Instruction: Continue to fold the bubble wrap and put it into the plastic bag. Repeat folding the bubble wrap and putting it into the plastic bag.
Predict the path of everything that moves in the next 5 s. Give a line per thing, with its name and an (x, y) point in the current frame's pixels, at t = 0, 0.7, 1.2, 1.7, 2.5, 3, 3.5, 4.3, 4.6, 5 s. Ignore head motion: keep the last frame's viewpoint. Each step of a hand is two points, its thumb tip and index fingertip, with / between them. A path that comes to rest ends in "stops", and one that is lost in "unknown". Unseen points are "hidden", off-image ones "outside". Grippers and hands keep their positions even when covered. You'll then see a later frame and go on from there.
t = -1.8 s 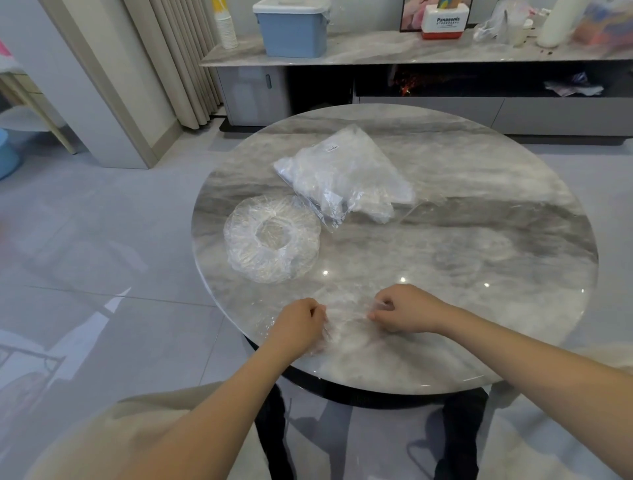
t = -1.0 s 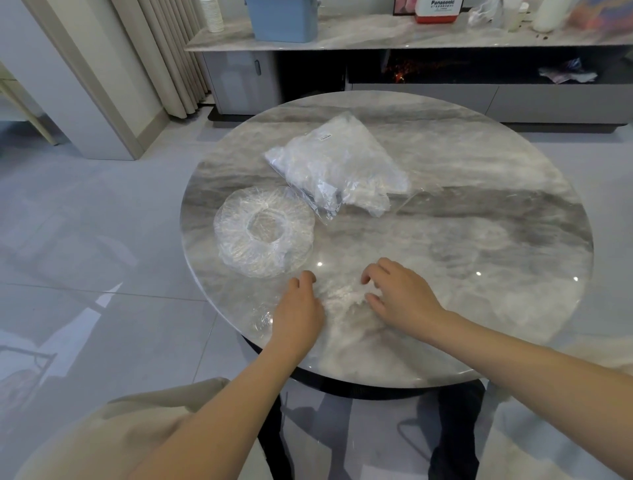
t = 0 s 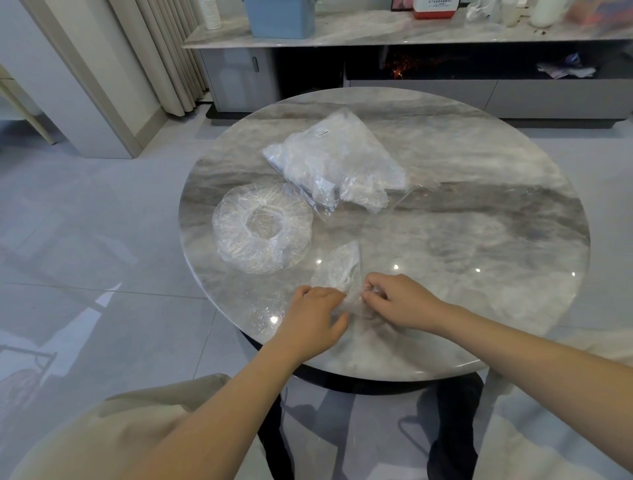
clear plastic shower cap: (341, 277) (344, 294) (344, 293) (344, 301) (341, 294) (343, 240) (370, 206) (361, 198) (365, 187) (366, 181)
left hand: (351, 311)/(349, 305) (333, 292)/(326, 281) (334, 310)/(335, 301) (336, 301)/(344, 307) (330, 289)/(324, 275) (349, 240)/(342, 233) (355, 195)/(355, 198) (341, 202)/(332, 183) (334, 194)/(331, 191) (336, 196)/(333, 193)
right hand: (361, 292)/(367, 301) (353, 294)/(359, 293) (353, 295)/(352, 291) (354, 302)/(354, 303) (348, 287)/(353, 276) (346, 241)/(352, 232) (380, 201)/(388, 206) (372, 190)/(376, 195) (377, 181)/(373, 178) (350, 188)/(353, 172)

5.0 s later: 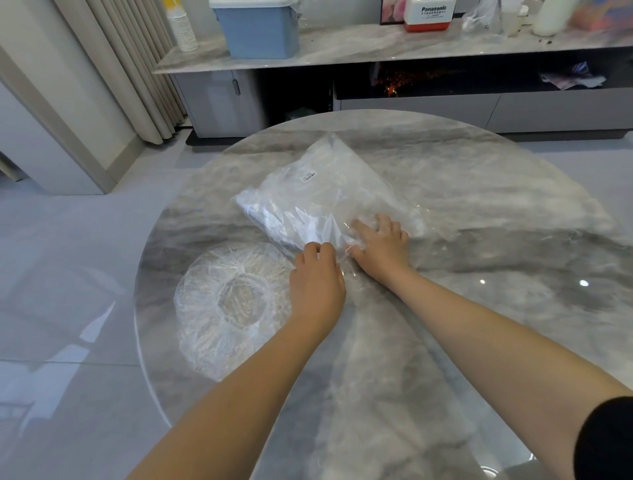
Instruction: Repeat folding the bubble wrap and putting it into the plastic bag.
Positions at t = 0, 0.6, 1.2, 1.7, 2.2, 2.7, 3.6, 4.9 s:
clear plastic shower cap: (235, 305) (235, 305) (240, 309) (307, 381) (343, 417) (351, 405) (367, 406) (367, 447)
left hand: (332, 262)/(329, 257) (332, 284)/(317, 267) (250, 351)/(260, 346) (329, 423)/(331, 423) outside/(344, 448) (306, 399)/(295, 429) (337, 409)/(325, 392) (347, 448)/(349, 478)
right hand: (348, 243)/(352, 221) (360, 272)/(365, 238) (366, 397)/(352, 346) (361, 432)/(330, 359) (380, 447)/(413, 457) (391, 397)/(412, 413) (422, 409)/(431, 423) (377, 421)/(393, 469)

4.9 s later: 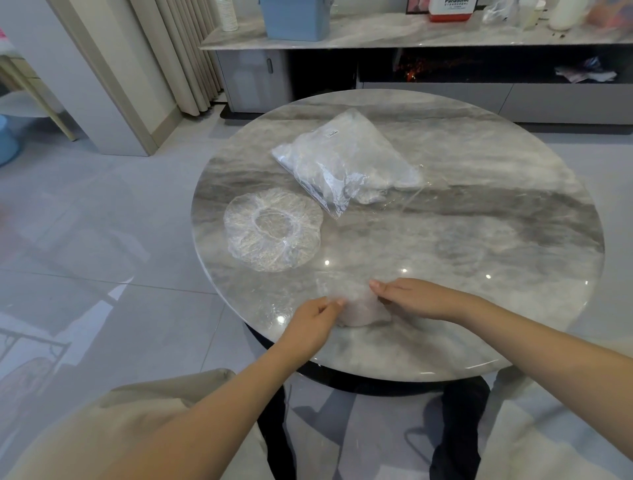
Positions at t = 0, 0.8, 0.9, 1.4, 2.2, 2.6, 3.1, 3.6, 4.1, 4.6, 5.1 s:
clear plastic shower cap: (360, 306) (352, 300) (358, 296) (350, 304) (351, 300) (355, 299) (356, 255) (377, 206) (400, 188) (371, 193) (369, 184)
left hand: (346, 298)/(346, 320) (335, 282)/(327, 267) (349, 300)/(344, 285) (352, 320)/(350, 286) (328, 285)/(319, 292) (328, 291)/(321, 294) (332, 250)/(328, 252) (354, 195)/(345, 189) (365, 187)/(361, 177) (354, 186)/(349, 182) (345, 190)/(344, 190)
right hand: (368, 283)/(375, 311) (367, 295)/(374, 288) (366, 295)/(374, 286) (362, 317)/(359, 305) (361, 286)/(373, 281) (372, 287)/(377, 281) (375, 247)/(379, 239) (388, 199)/(388, 216) (416, 194)/(430, 177) (379, 197)/(378, 189) (360, 191)/(361, 176)

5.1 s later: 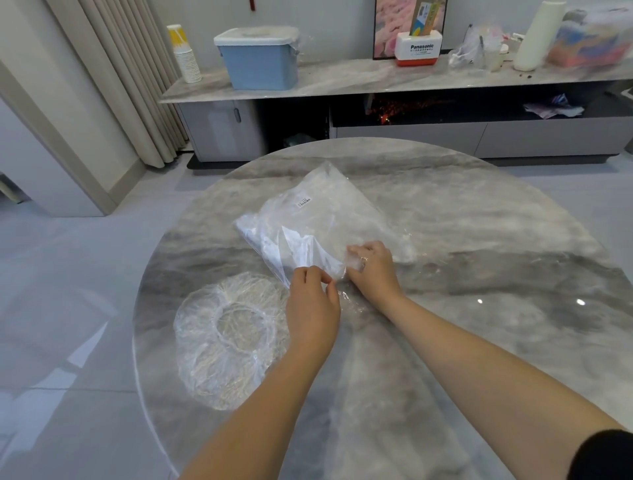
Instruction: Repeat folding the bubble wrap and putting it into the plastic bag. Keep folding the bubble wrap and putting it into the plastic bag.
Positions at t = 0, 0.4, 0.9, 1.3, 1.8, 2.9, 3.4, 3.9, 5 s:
clear plastic shower cap: (233, 336) (233, 336) (233, 336) (233, 336) (233, 336) (318, 400) (368, 453) outside (379, 467)
left hand: (329, 280)/(328, 279) (331, 279)/(329, 279) (334, 282)/(332, 282) (333, 282)/(331, 280) (320, 322)/(314, 300) (316, 432)/(320, 425) outside/(377, 453) (342, 453)/outside (327, 446)/(309, 435)
right hand: (347, 270)/(346, 249) (349, 259)/(355, 244) (349, 262)/(358, 240) (345, 262)/(356, 234) (363, 293)/(376, 260) (362, 450)/(334, 390) (401, 456)/(408, 459) (402, 452)/outside (416, 441)/(434, 447)

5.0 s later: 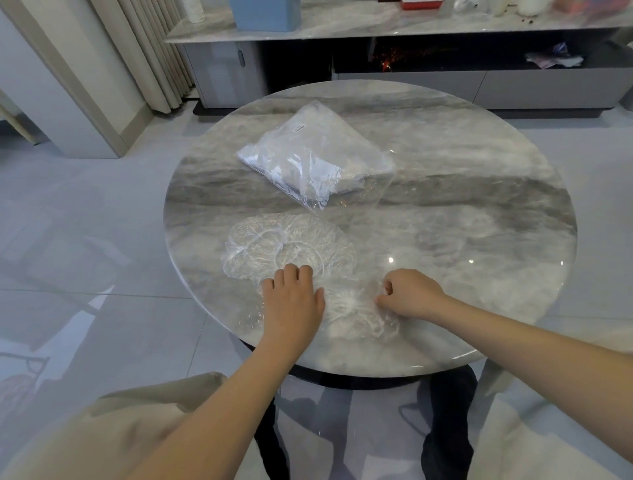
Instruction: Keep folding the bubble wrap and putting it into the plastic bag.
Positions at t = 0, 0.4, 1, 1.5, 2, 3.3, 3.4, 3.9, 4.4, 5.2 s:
clear plastic shower cap: (353, 312) (359, 321) (341, 323) (327, 311) (326, 314) (320, 302) (320, 300) (317, 301) (317, 259) (362, 186)
left hand: (316, 296)/(303, 288) (342, 348)/(344, 301) (342, 347)/(361, 326) (303, 297)/(310, 319) (302, 293)/(286, 298) (308, 288)/(304, 304) (308, 287)/(303, 299) (303, 296)/(297, 297) (295, 244)/(295, 250) (337, 189)/(318, 183)
right hand: (381, 295)/(393, 296) (376, 310)/(385, 317) (357, 310)/(358, 295) (337, 312)/(356, 318) (343, 306)/(347, 299) (322, 295)/(331, 288) (321, 292)/(331, 285) (321, 292)/(331, 286) (325, 244)/(335, 250) (364, 186)/(371, 183)

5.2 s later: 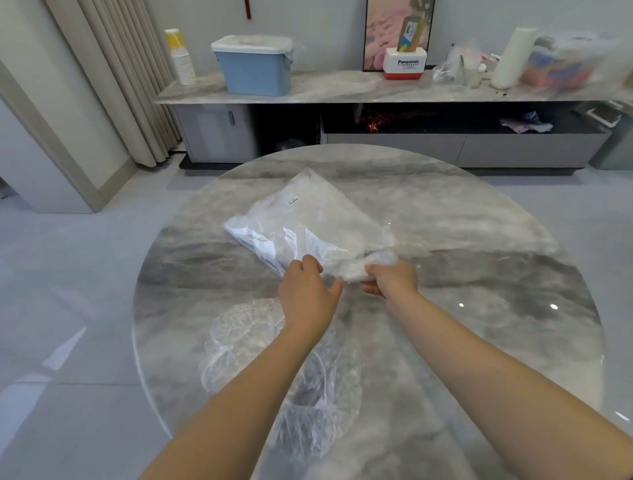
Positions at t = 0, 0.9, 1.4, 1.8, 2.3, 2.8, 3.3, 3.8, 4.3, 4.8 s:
clear plastic shower cap: (364, 265) (333, 245) hidden hidden hidden hidden hidden hidden hidden hidden
clear plastic shower cap: (312, 391) (312, 391) (312, 391) (312, 391) (312, 391) (302, 396) (307, 435) (340, 442) (338, 436) (339, 431)
left hand: (338, 275)/(316, 267) (311, 272)/(309, 279) (312, 278)/(309, 285) (309, 277)/(307, 282) (323, 302)/(315, 289) (316, 429)/(305, 399) (332, 444)/(328, 432) (335, 461)/(333, 435) (298, 394)/(290, 411) (291, 421)/(279, 419)
right hand: (366, 268)/(374, 263) (324, 253)/(318, 257) (306, 256)/(307, 243) (307, 258)/(306, 236) (340, 278)/(335, 260) (356, 397)/(340, 368) (343, 447)/(325, 413) (358, 437)/(360, 446) (366, 404)/(379, 414) (370, 389)/(381, 382)

